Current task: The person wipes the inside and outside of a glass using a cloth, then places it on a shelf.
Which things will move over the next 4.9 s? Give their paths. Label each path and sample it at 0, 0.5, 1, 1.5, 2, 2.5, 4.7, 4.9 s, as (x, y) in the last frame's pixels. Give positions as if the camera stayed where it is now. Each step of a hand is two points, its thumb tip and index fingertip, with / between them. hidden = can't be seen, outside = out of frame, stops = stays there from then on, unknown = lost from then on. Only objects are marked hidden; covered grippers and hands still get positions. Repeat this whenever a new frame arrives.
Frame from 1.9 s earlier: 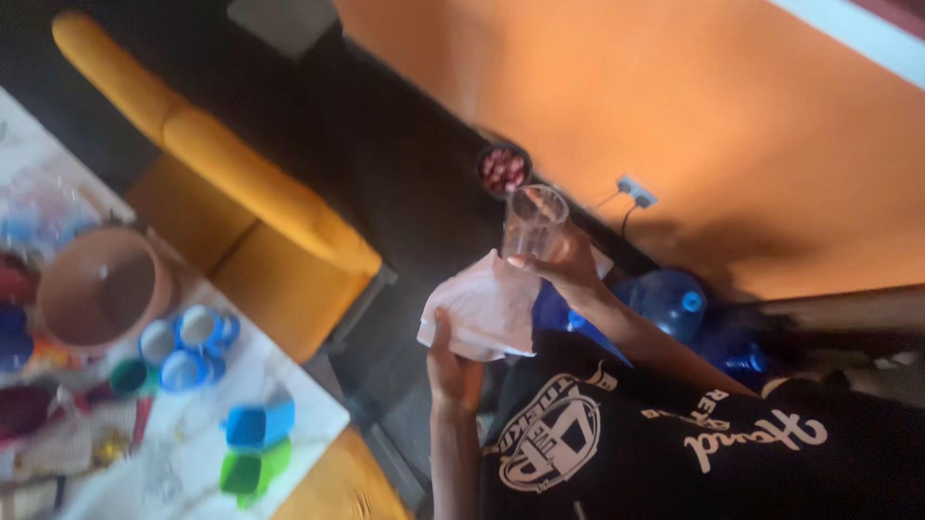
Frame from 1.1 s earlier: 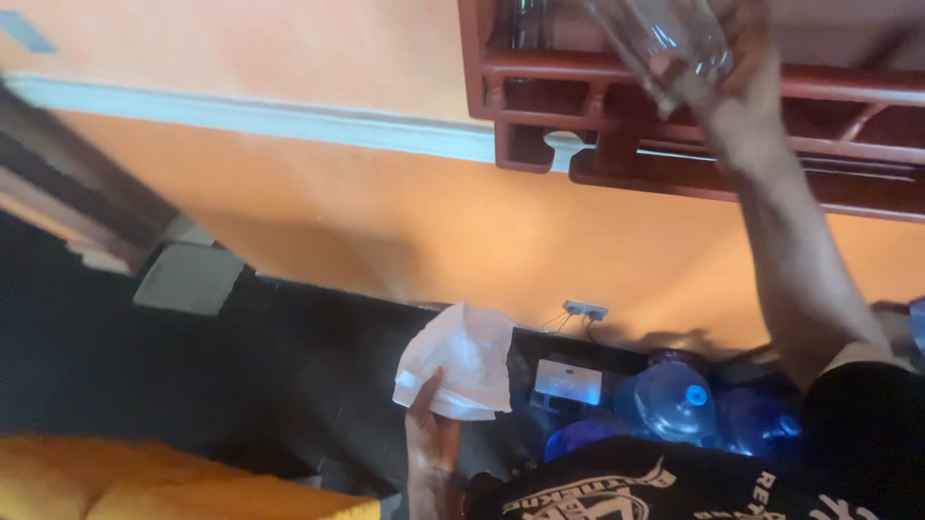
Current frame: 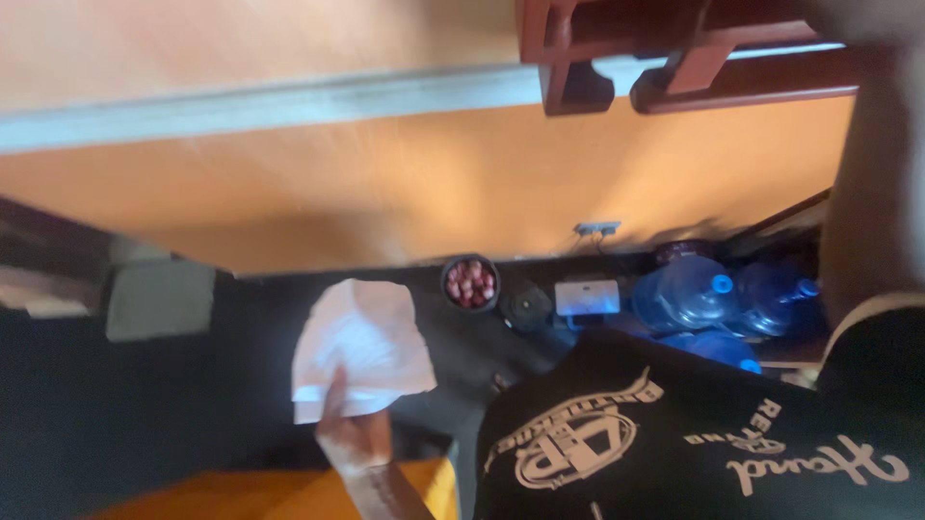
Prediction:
white cloth: (361, 348) (356, 432) outside (468, 516) outside outside outside outside
left hand: (341, 373)/(331, 345) (347, 465)/(334, 431) outside outside outside outside outside outside
right hand: (684, 28)/outside (548, 375)/(533, 359) (505, 488)/(464, 460) (480, 477)/(438, 512) (540, 511)/(488, 518) outside outside outside

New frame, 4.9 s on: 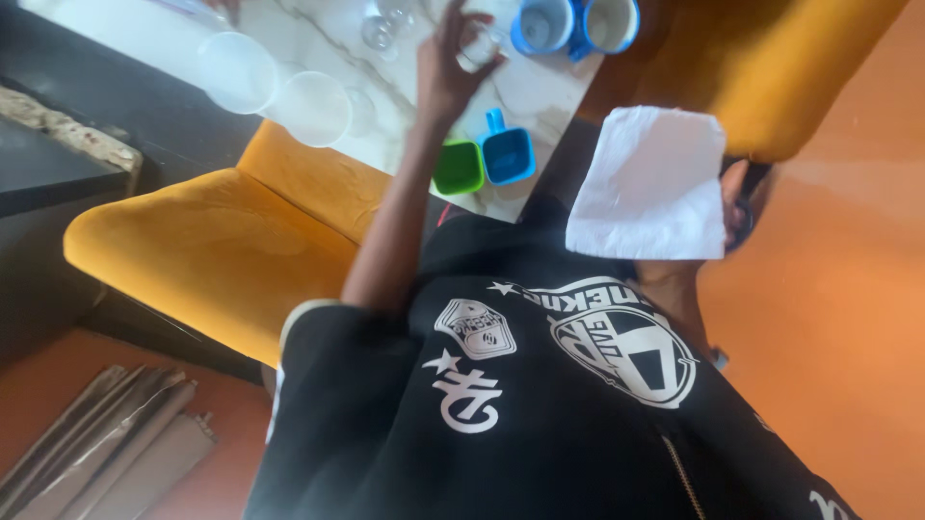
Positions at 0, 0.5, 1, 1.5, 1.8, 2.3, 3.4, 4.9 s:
white cloth: (649, 185) (609, 186) (598, 351) (504, 398) (494, 444) (549, 474) (582, 397) (570, 464)
shot glass with yellow print: (478, 46) (486, 147) (495, 267) (504, 384) (489, 450) (520, 481) hidden hidden
left hand: (505, 57)/(478, 4) (582, 157)/(570, 117) (592, 309)/(532, 300) (499, 400)/(488, 376) (505, 458)/(464, 442) (541, 480)/(538, 471) (572, 441)/(574, 430) (599, 478)/(621, 445)
right hand: (746, 176)/(691, 129) (734, 204)/(648, 143) (608, 332)/(608, 283) (538, 403)/(530, 387) (527, 442)/(524, 424) (578, 458)/(576, 431) (622, 394)/(600, 395) (587, 506)/(607, 475)

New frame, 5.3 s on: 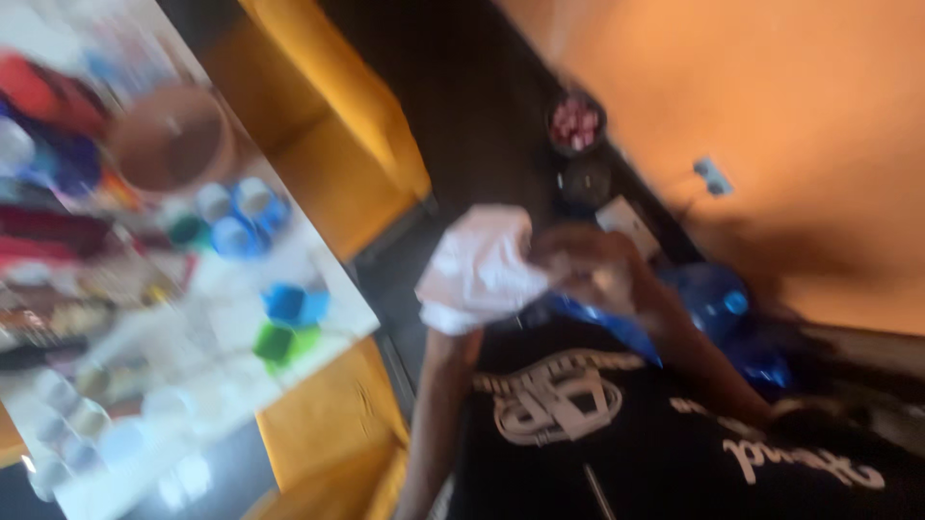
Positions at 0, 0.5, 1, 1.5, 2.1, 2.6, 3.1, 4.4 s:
white cloth: (480, 270) (542, 245) (530, 237) (537, 248) (526, 283) (560, 198) (561, 151) (491, 257)
shot glass with yellow print: hidden hidden hidden (495, 276) (488, 267) (536, 190) (539, 157) (468, 265)
left hand: (460, 273)/(467, 242) (578, 263)/(528, 239) (560, 250)/(520, 242) (521, 282)/(478, 259) (511, 278)/(454, 260) (557, 195)/(490, 183) (555, 159)/(480, 173) (485, 278)/(442, 262)
right hand: (543, 283)/(542, 261) (593, 217)/(582, 236) (577, 205)/(580, 220) (575, 230)/(553, 199) (547, 299)/(512, 243) (583, 189)/(542, 164) (551, 134)/(527, 140) (505, 258)/(499, 256)

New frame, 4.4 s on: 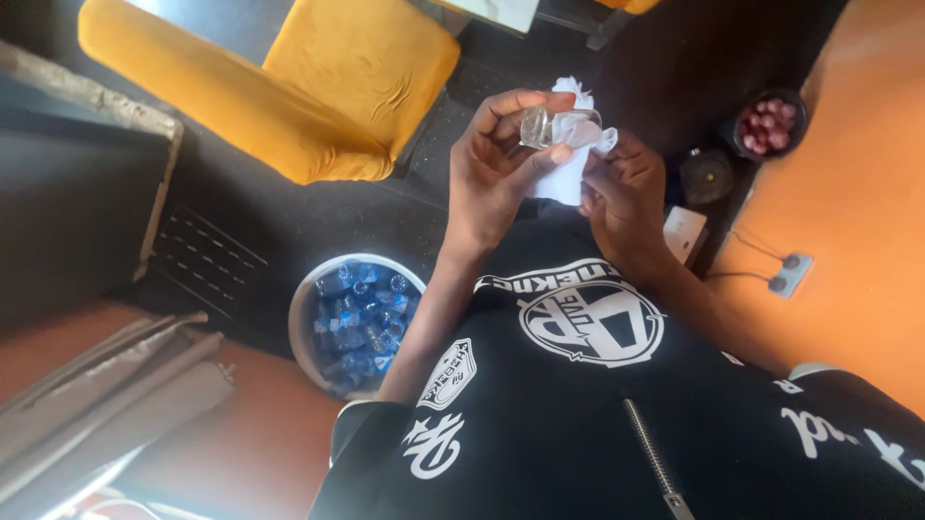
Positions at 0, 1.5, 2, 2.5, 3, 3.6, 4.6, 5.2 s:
white cloth: (574, 147) (725, 89) (723, 88) (685, 103) (657, 119) (715, 119) (658, 70) (675, 35)
shot glass with yellow print: (559, 130) (678, 160) (708, 150) (671, 149) (641, 159) (701, 166) (670, 121) (615, 122)
left hand: (559, 157)/(541, 103) (677, 237)/(672, 131) (683, 185)/(684, 121) (643, 163)/(655, 134) (635, 180)/(628, 131) (667, 159)/(675, 166) (667, 155)/(651, 121) (606, 145)/(593, 102)
right hand: (585, 160)/(580, 154) (724, 188)/(725, 177) (724, 173)/(727, 157) (700, 163)/(702, 160) (676, 174)/(674, 173) (736, 186)/(727, 177) (711, 135)/(693, 115) (634, 156)/(666, 97)

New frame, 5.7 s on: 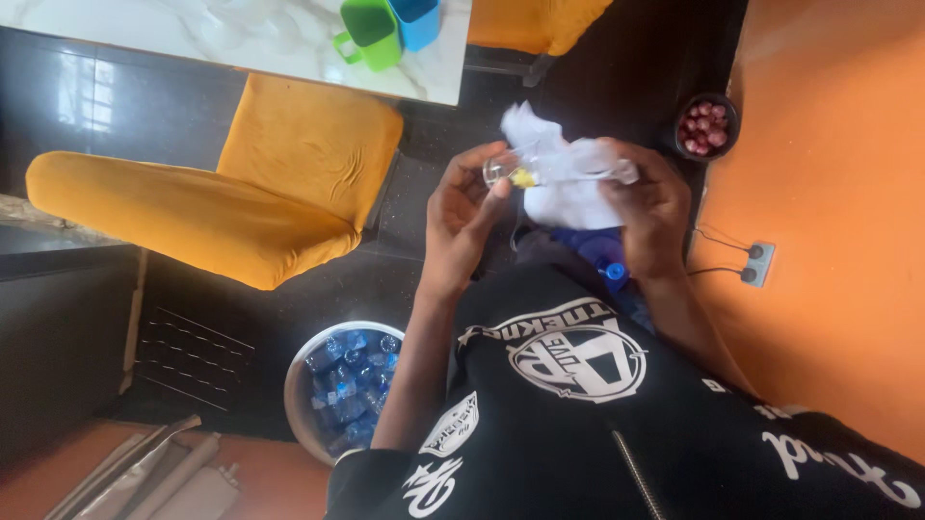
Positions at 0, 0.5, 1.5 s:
white cloth: (564, 173) (594, 190) (619, 116)
shot glass with yellow print: (515, 172) (505, 210) (597, 163)
left hand: (506, 186)/(502, 151) (470, 212)/(514, 198) (568, 169)/(591, 160)
right hand: (609, 186)/(609, 149) (650, 159)/(624, 132) (671, 90)/(642, 77)

